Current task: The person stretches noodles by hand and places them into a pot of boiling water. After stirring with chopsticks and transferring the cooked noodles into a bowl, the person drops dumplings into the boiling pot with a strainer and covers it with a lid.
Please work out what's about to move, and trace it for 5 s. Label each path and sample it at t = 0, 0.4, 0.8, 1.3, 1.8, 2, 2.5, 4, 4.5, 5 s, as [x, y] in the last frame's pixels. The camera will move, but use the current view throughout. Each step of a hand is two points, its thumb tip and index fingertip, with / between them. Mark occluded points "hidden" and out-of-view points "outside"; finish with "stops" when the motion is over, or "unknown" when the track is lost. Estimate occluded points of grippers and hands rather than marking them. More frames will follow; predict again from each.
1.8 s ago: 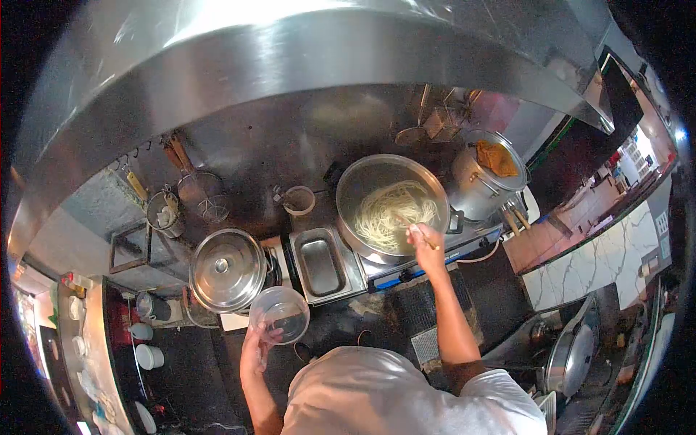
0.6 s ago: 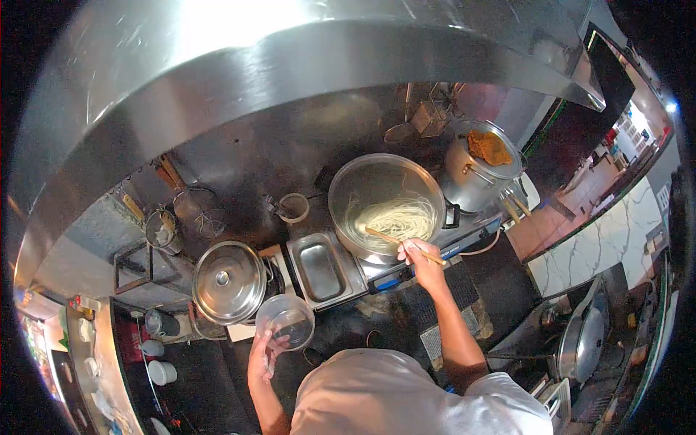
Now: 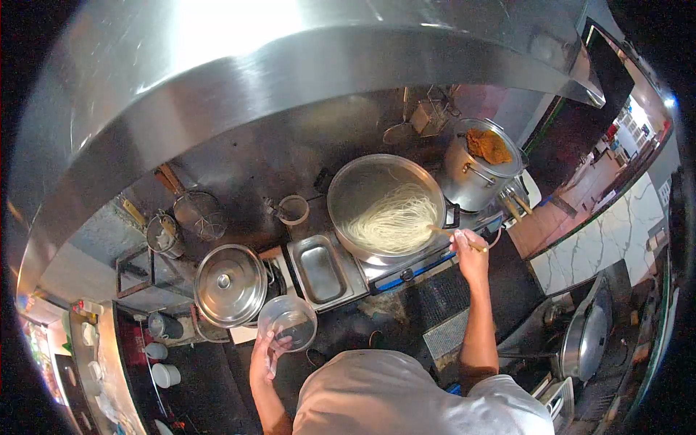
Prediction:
clear plastic bowl: [288, 323] [292, 321] [294, 326] [286, 323] [286, 327] [289, 324] [290, 323] [273, 335] [280, 345] [229, 347]
long wooden chopsticks: [455, 237] [419, 233] [434, 248] [411, 215] [408, 240] [414, 255] [409, 237] [396, 209] [417, 182] [421, 122]
bunch of noodles: [394, 223] [397, 218] [397, 216] [381, 223] [373, 224] [375, 228] [375, 233] [363, 194] [373, 180] [349, 127]
left hand: [269, 332]/[270, 320] [274, 331]/[274, 318] [276, 334]/[276, 322] [268, 334]/[268, 320] [266, 336]/[268, 323] [270, 333]/[272, 321] [270, 333]/[272, 320] [256, 346]/[257, 336] [262, 358]/[263, 347] [210, 356]/[216, 345]
right hand: [457, 232]/[452, 243] [415, 231]/[412, 236] [446, 242]/[438, 252] [416, 206]/[410, 211] [429, 234]/[418, 242] [442, 253]/[434, 261] [417, 227]/[409, 235] [424, 215]/[417, 218] [450, 184]/[444, 191] [475, 148]/[466, 151]

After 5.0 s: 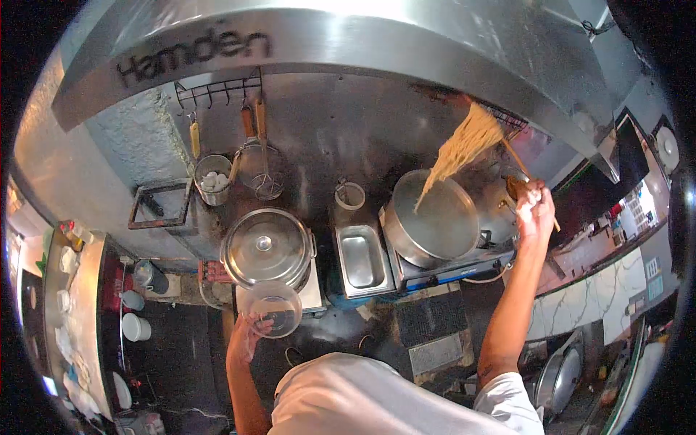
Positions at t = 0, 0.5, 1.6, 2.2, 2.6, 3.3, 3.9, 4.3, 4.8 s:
clear plastic bowl: [272, 309] [258, 308] [273, 314] [285, 315] [309, 293] [324, 240] [365, 247] [360, 244] [348, 251]
long wooden chopsticks: [515, 159] [404, 249] [386, 286] [386, 275] [405, 255] [439, 218] [465, 180] [435, 247] [406, 259]
bunch of noodles: [465, 144] [371, 234] [361, 260] [362, 257] [374, 243] [396, 214] [410, 185] [356, 249] [342, 255]
left hand: [250, 315]/[253, 305] [234, 311]/[239, 300] [253, 316]/[253, 304] [269, 316]/[265, 307] [304, 303]/[287, 279] [329, 250]/[310, 223] [357, 247]/[347, 240] [343, 253]/[334, 238] [330, 254]/[324, 245]
right hand: [543, 186]/[538, 186] [428, 262]/[421, 265] [393, 279]/[386, 283] [402, 280]/[396, 283] [432, 262]/[427, 267] [477, 229]/[471, 237] [512, 191]/[505, 202] [449, 251]/[449, 263] [415, 256]/[414, 270]

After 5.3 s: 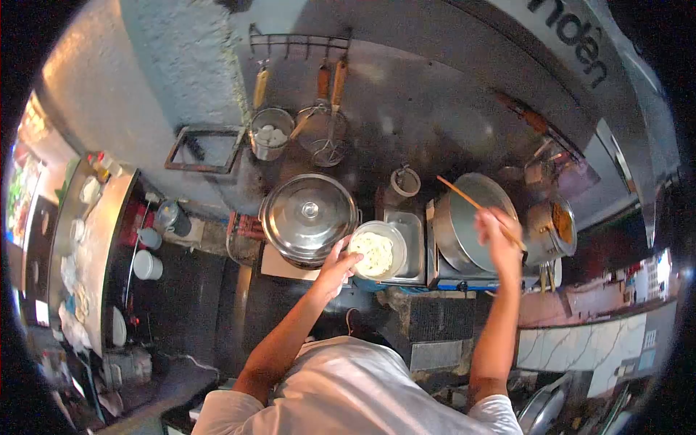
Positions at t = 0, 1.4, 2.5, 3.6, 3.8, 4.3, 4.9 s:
clear plastic bowl: [377, 251] outside hidden hidden hidden hidden hidden
long wooden chopsticks: [478, 208] hidden [424, 192] stops
bunch of noodles: [372, 253] outside hidden hidden hidden hidden hidden
mesh strainer basket with wooden handle: [271, 130] [271, 130] [271, 130] [481, 204] [515, 234] [503, 214] [470, 206]
white dumplings: [271, 135] [271, 135] [271, 135] [480, 215] [510, 235] hidden hidden
left hand: [360, 256]/[351, 238] outside [203, 374]/[195, 366] [231, 314]/[230, 301] [252, 320]/[249, 305] [313, 317]/[304, 304] [321, 311]/[311, 298]
right hand: [486, 212]/[478, 220] [269, 332]/[268, 332] [321, 173]/[321, 169] [543, 233]/[535, 236] [551, 249]/[542, 254] [527, 217]/[524, 221] [501, 217]/[497, 221]

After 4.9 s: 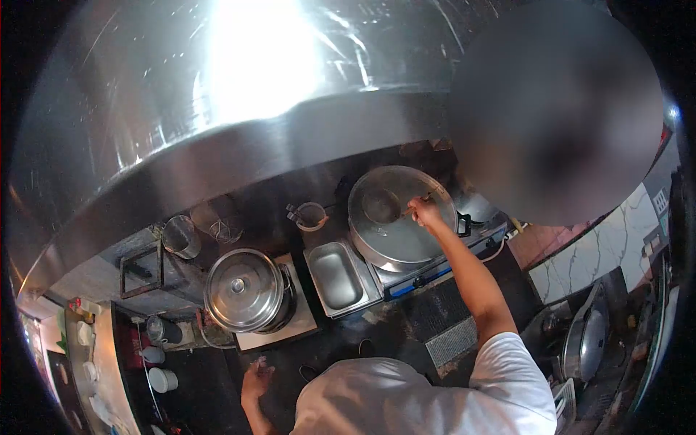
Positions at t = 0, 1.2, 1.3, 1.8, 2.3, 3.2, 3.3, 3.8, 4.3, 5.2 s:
mesh strainer basket with wooden handle: [382, 206] [380, 199] [376, 209] [423, 219] [385, 191] [403, 190] [394, 189] [410, 230] [400, 190] [426, 209]
left hand: [275, 371]/[265, 362] [267, 390]/[258, 383] [268, 389]/[259, 382] [263, 396]/[255, 389] [267, 389]/[258, 382] [262, 385]/[251, 377] [261, 382]/[251, 373] [266, 394]/[259, 388] [258, 383]/[249, 376] [262, 395]/[254, 388]
right hand: [411, 201]/[410, 207] [406, 186]/[407, 192] [404, 195]/[405, 200] [453, 202]/[452, 207] [412, 183]/[414, 188] [426, 185]/[425, 186] [419, 185]/[418, 187] [444, 213]/[443, 219] [425, 180]/[424, 186] [452, 192]/[450, 198]

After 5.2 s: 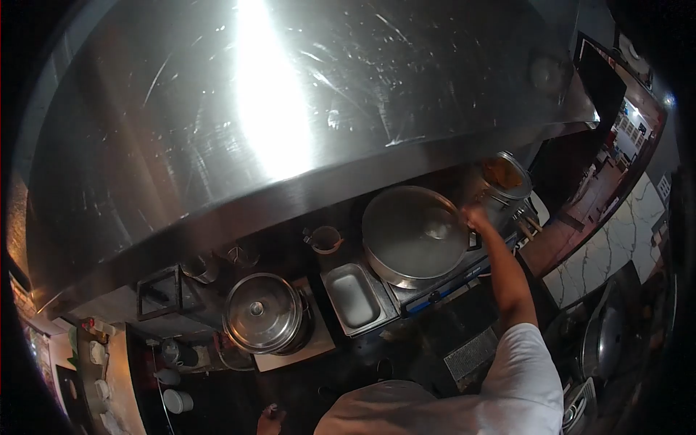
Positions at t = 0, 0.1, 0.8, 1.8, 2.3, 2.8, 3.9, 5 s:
mesh strainer basket with wooden handle: [437, 225] [430, 214] [402, 255] [434, 240] [441, 228] [448, 207] [444, 230] [414, 246]
left hand: [283, 412]/[274, 406] [282, 411]/[273, 404] [271, 416]/[273, 407] [259, 413]/[264, 410] [261, 411]/[264, 406] [263, 410]/[266, 405] [268, 415]/[273, 413] [277, 420]/[277, 411]
right hand: [461, 207]/[460, 213] [452, 203]/[451, 208] [426, 250]/[427, 250] [441, 288]/[438, 279] [449, 281]/[445, 271] [455, 267]/[453, 255] [467, 224]/[472, 228] [443, 235]/[446, 239]

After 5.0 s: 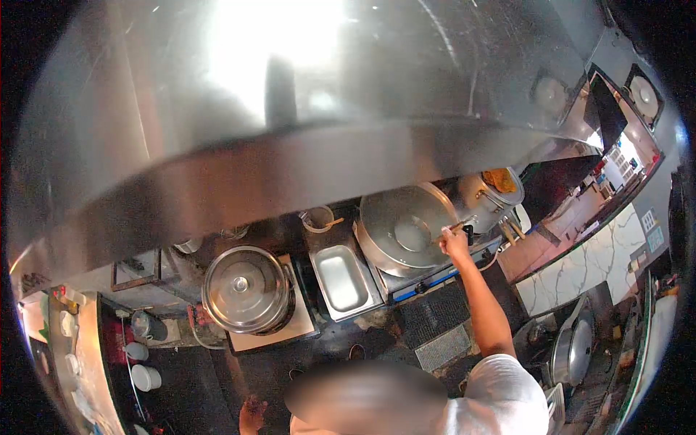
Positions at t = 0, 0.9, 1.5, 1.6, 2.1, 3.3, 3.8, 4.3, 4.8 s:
mesh strainer basket with wooden handle: [412, 234] [410, 200] [424, 242] [430, 240] [432, 211] [436, 221] [440, 195] [457, 177] [166, 210]
left hand: [257, 405]/[257, 396] [258, 399]/[261, 397] [261, 406]/[260, 394] [262, 408]/[263, 396] [256, 403]/[259, 397] [250, 399]/[255, 388] [244, 403]/[244, 393] [231, 394]/[227, 386] [222, 399]/[218, 392]
right hand: [442, 227]/[444, 231] [431, 196]/[431, 199] [455, 237]/[454, 240] [461, 234]/[460, 238] [451, 211]/[450, 217] [458, 225]/[459, 226] [446, 234]/[444, 223] [481, 201]/[478, 200] [201, 218]/[206, 215]

